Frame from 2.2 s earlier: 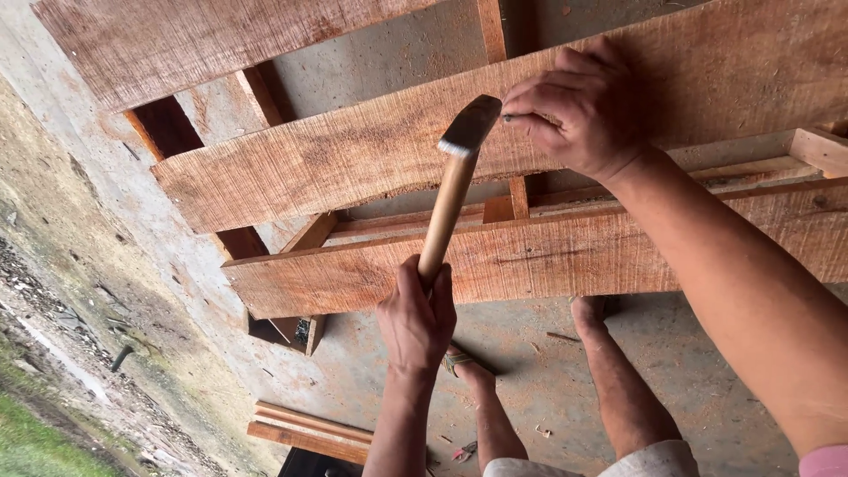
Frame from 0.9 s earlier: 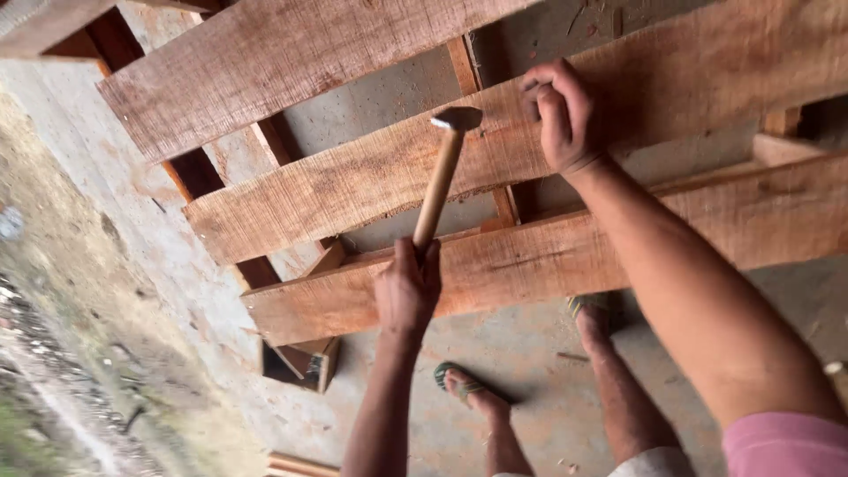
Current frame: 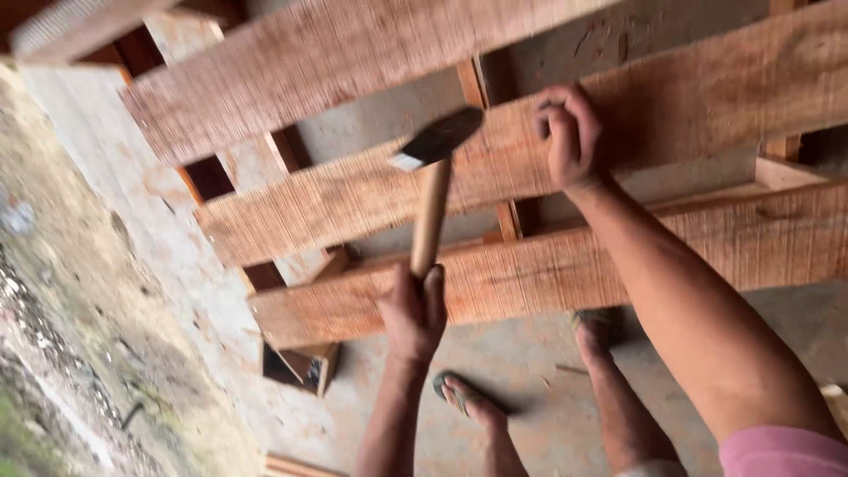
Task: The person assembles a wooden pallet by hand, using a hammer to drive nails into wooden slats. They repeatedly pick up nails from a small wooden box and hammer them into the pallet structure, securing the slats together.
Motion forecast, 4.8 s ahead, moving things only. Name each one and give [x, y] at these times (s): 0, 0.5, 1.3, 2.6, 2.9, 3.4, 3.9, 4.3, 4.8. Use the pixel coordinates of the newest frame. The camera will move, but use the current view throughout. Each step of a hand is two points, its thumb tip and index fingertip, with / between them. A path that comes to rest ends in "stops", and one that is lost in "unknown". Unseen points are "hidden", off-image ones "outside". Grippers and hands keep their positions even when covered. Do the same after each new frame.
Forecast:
wooden-handled hammer: [432, 205] [361, 303] [433, 233] [515, 283] [630, 350] [760, 348] [733, 331] [697, 349] outside
slatted wooden pallet frame: [490, 152] [490, 152] [490, 152] [490, 152] [490, 152] [490, 152] [511, 120] [503, 119] [495, 316]
left hand: [427, 274]/[413, 276] [421, 314]/[421, 297] [450, 300]/[444, 298] [555, 288]/[557, 295] [653, 328]/[654, 333] [764, 327]/[769, 322] [728, 315]/[723, 306] [717, 340]/[707, 334] outside
right hand: [550, 111]/[535, 114] [543, 113]/[532, 115] [633, 71]/[620, 74] [606, 63]/[601, 60] [636, 82]/[622, 80] outside outside outside outside

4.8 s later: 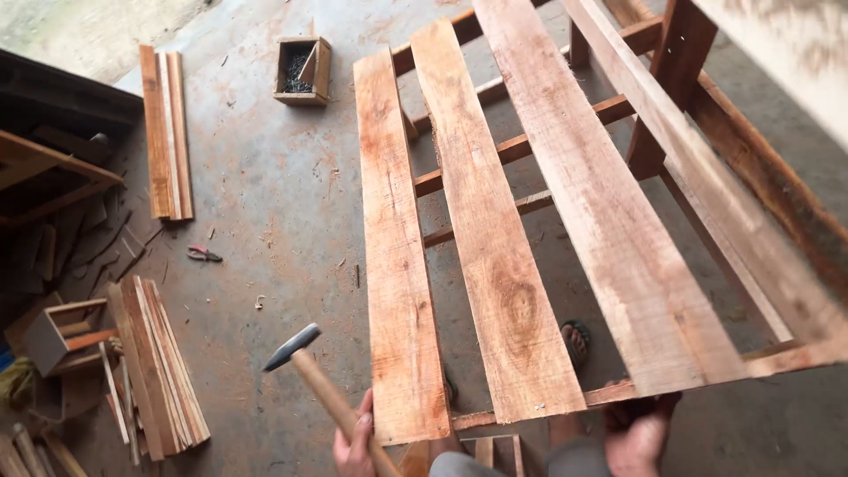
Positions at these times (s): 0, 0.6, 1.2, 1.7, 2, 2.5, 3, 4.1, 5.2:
wooden-handled hammer: [331, 400] [125, 202] [123, 63] [166, 46] [166, 47] [145, 70] [169, 178] [220, 166] [227, 202]
slatted wooden pallet frame: [556, 166] [462, 203] [444, 171] [444, 170] [429, 161] [405, 137] [451, 115] [456, 104] [446, 105]
left hand: [366, 420]/[367, 402] [205, 228]/[198, 218] [176, 97]/[169, 90] [192, 72]/[192, 69] [197, 68]/[198, 68] [181, 87]/[183, 78] [192, 194]/[178, 197] [212, 160]/[184, 153] [220, 201]/[198, 193]
right hand: [682, 391]/[642, 383] [564, 252]/[560, 262] [426, 223]/[462, 226] [388, 217]/[427, 216] [373, 249]/[407, 244] [432, 108]/[439, 90] outside outside [211, 15]/[220, 23]

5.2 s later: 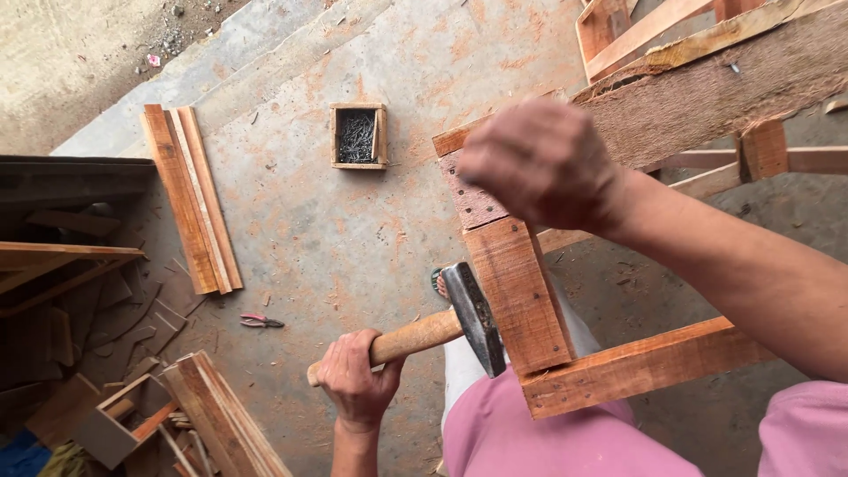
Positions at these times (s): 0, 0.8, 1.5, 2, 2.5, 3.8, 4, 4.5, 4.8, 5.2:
wooden-handled hammer: [417, 337] [422, 245] [389, 230] [416, 266] [385, 199] [358, 181] [459, 308] [390, 207] [405, 194] [402, 207]
slatted wooden pallet frame: [676, 212] [676, 212] [648, 173] [652, 160] [665, 161] [681, 156] [685, 148] [687, 140] [680, 140] [676, 153]
left hand: [410, 338]/[375, 331] [422, 253]/[369, 242] [373, 242]/[336, 245] [390, 245]/[350, 244] [367, 220]/[335, 232] [363, 205]/[323, 208] [376, 244]/[375, 245] [366, 224]/[348, 244] [404, 220]/[366, 228] [408, 224]/[352, 234]
right hand: [466, 152]/[469, 157] [739, 109]/[728, 108] [616, 63]/[637, 72] [615, 50]/[640, 62] [620, 48]/[639, 60] [611, 34]/[633, 46] [616, 31]/[639, 42] [626, 17]/[640, 37] [614, 20]/[632, 37] [612, 33]/[626, 45]

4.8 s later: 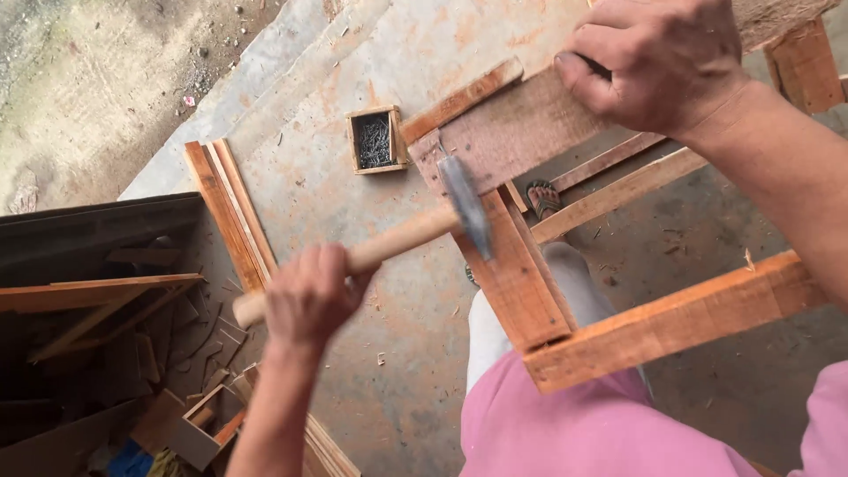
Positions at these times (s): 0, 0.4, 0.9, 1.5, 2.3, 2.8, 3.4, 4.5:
wooden-handled hammer: [384, 245] [386, 256] [447, 356] [364, 235] [413, 271] [392, 249] [425, 365] [349, 294]
slatted wooden pallet frame: [656, 172] [654, 185] [686, 201] [681, 181] [670, 172] [674, 190] [644, 210] [648, 169]
left hand: [384, 271]/[350, 282] [391, 272]/[341, 286] [401, 298]/[377, 289] [356, 262]/[321, 273] [375, 273]/[353, 276] [388, 264]/[348, 275] [377, 300]/[349, 303] [345, 325]/[316, 313]
right hand: [566, 61]/[593, 71] [567, 72]/[588, 79] [512, 104]/[525, 97] [497, 92]/[513, 92] [499, 76]/[520, 82] [497, 76]/[518, 86] [474, 102]/[488, 103] [445, 65]/[447, 68]

